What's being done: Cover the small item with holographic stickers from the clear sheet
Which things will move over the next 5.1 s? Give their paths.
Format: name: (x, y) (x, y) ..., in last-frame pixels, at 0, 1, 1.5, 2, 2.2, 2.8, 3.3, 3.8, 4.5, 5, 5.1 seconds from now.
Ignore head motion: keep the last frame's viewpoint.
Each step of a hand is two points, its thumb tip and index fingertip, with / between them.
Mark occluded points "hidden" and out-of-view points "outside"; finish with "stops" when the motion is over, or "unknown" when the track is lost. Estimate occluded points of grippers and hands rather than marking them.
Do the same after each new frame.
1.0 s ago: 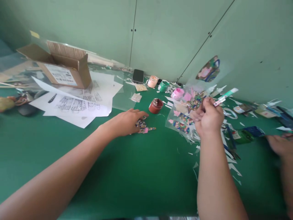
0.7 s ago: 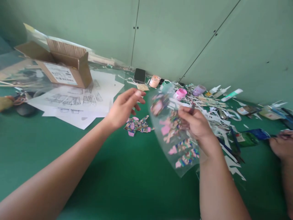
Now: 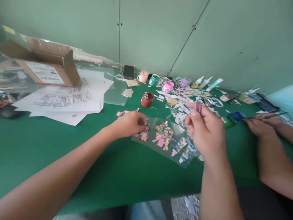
large clear sheet with colorful stickers: (165, 139) (164, 140) (163, 139) (163, 140) (163, 141) (166, 141) (167, 147) (148, 163) (124, 119) (134, 122) (134, 122)
small clear film piece with blue and pink sticker: hidden hidden hidden hidden hidden (152, 136) (148, 120) (123, 93) (109, 80) (132, 112) (132, 109)
red paint jar: (147, 100) (147, 100) (147, 100) (147, 100) (147, 100) (147, 100) (147, 100) (147, 100) (147, 100) (148, 100) (152, 97)
small craft knife: hidden (162, 140) (161, 143) (161, 147) (162, 150) (162, 154) (163, 161) (145, 190) hidden hidden hidden
left hand: (146, 129)/(143, 130) (154, 131)/(152, 132) (153, 131)/(152, 132) (153, 130)/(153, 132) (153, 130)/(153, 131) (154, 128)/(152, 129) (150, 110)/(144, 112) (122, 77)/(116, 87) (101, 70)/(99, 77) (134, 104)/(131, 105) (133, 102)/(130, 104)

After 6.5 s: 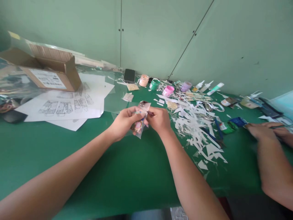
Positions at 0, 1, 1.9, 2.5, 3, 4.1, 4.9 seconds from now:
small clear film piece with blue and pink sticker: (140, 120) (136, 118) (139, 119) (140, 123) (142, 125) (143, 130) (140, 127)
small craft knife: (151, 114) (148, 112) (149, 112) (151, 111) (151, 113) (180, 106) (151, 114)
left hand: (149, 113)/(144, 116) (142, 113)/(136, 119) (145, 112)/(142, 116) (148, 113)/(143, 120) (149, 116)/(146, 121) (150, 118)/(143, 128) (147, 114)/(138, 124)
right hand: (146, 112)/(147, 118) (146, 110)/(145, 112) (145, 110)/(148, 117) (147, 108)/(148, 115) (145, 113)/(149, 118) (172, 97)/(178, 112) (146, 113)/(154, 119)

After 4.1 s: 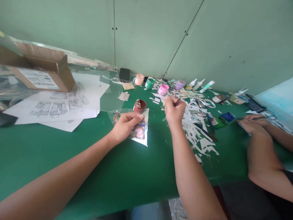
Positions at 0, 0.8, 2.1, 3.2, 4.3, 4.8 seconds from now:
small clear film piece with blue and pink sticker: (140, 128) (137, 125) (136, 122) (140, 109) (122, 107) (124, 110)
small craft knife: (174, 104) (147, 113) (147, 115) hidden (151, 115) (145, 117)
left hand: (146, 117)/(140, 126) (143, 112)/(135, 122) (141, 117)/(139, 119) (140, 110)/(137, 109) (137, 107)/(136, 119) (142, 110)/(138, 121)
right hand: (166, 95)/(173, 110) (142, 112)/(150, 117) (142, 117)/(149, 120) (155, 100)/(159, 112) (144, 111)/(153, 120) (139, 115)/(145, 121)

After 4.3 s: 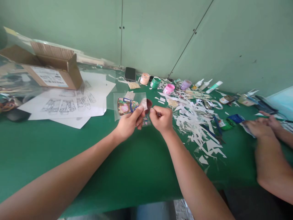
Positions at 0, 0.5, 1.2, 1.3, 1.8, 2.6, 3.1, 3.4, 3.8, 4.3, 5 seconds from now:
small clear film piece with blue and pink sticker: (129, 106) (130, 109) (126, 109) (127, 109) (132, 113) (139, 115) (143, 113) (131, 105) (135, 107) stops
small craft knife: (158, 114) (151, 116) (148, 113) (148, 113) (150, 112) (167, 100) (169, 102) (157, 111) (155, 110) (163, 111) (154, 111)
left hand: (144, 106)/(143, 118) (149, 109)/(145, 120) (144, 108)/(141, 120) (143, 107)/(140, 119) (147, 114)/(141, 128) (156, 116)/(151, 128) (154, 115)/(147, 128) (142, 106)/(141, 118) (147, 110)/(144, 122) stops
right hand: (150, 110)/(159, 120) (145, 114)/(151, 120) (142, 112)/(148, 119) (142, 112)/(148, 119) (145, 114)/(151, 119) (158, 97)/(158, 109) (161, 99)/(163, 113) (148, 107)/(159, 116) (149, 107)/(155, 115) (156, 105)/(164, 115) (148, 107)/(155, 116)

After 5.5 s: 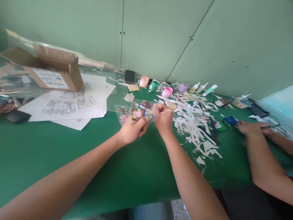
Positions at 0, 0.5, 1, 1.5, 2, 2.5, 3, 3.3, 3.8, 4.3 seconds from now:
small clear film piece with blue and pink sticker: (141, 112) (137, 108) (135, 108) (134, 106) (135, 108) (139, 112) (146, 120) (143, 116) (135, 110) (135, 110)
small craft knife: (155, 114) (157, 115) (152, 116) (151, 112) (151, 113) (154, 110) (161, 110) (166, 109) (150, 115) (149, 116)
left hand: (150, 118)/(143, 129) (144, 113)/(144, 123) (145, 111)/(144, 120) (143, 110)/(143, 118) (142, 109)/(142, 120) (145, 114)/(144, 125) (153, 126)/(148, 135) (152, 121)/(148, 130) (145, 110)/(143, 120) (143, 111)/(143, 120)
right hand: (156, 105)/(162, 114) (150, 110)/(159, 119) (146, 114)/(152, 120) (147, 111)/(150, 118) (146, 110)/(148, 117) (149, 109)/(152, 116) (157, 105)/(163, 113) (161, 104)/(168, 114) (144, 115)/(149, 120) (144, 116)/(146, 120)

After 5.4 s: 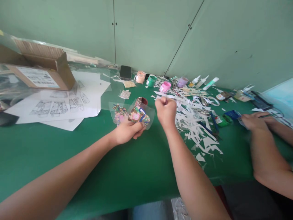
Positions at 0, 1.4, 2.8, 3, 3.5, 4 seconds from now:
small clear film piece with blue and pink sticker: (140, 116) (128, 107) (128, 107) (127, 106) (134, 109) (140, 113)
left hand: (146, 123)/(137, 133) (144, 110)/(140, 119) (143, 109)/(140, 119) (143, 109)/(140, 118) (148, 115)/(144, 124) (152, 123)/(143, 133)
right hand: (157, 99)/(164, 108) (141, 115)/(146, 119) (139, 114)/(144, 119) (140, 113)/(145, 118) (142, 115)/(148, 118) (145, 109)/(154, 114)

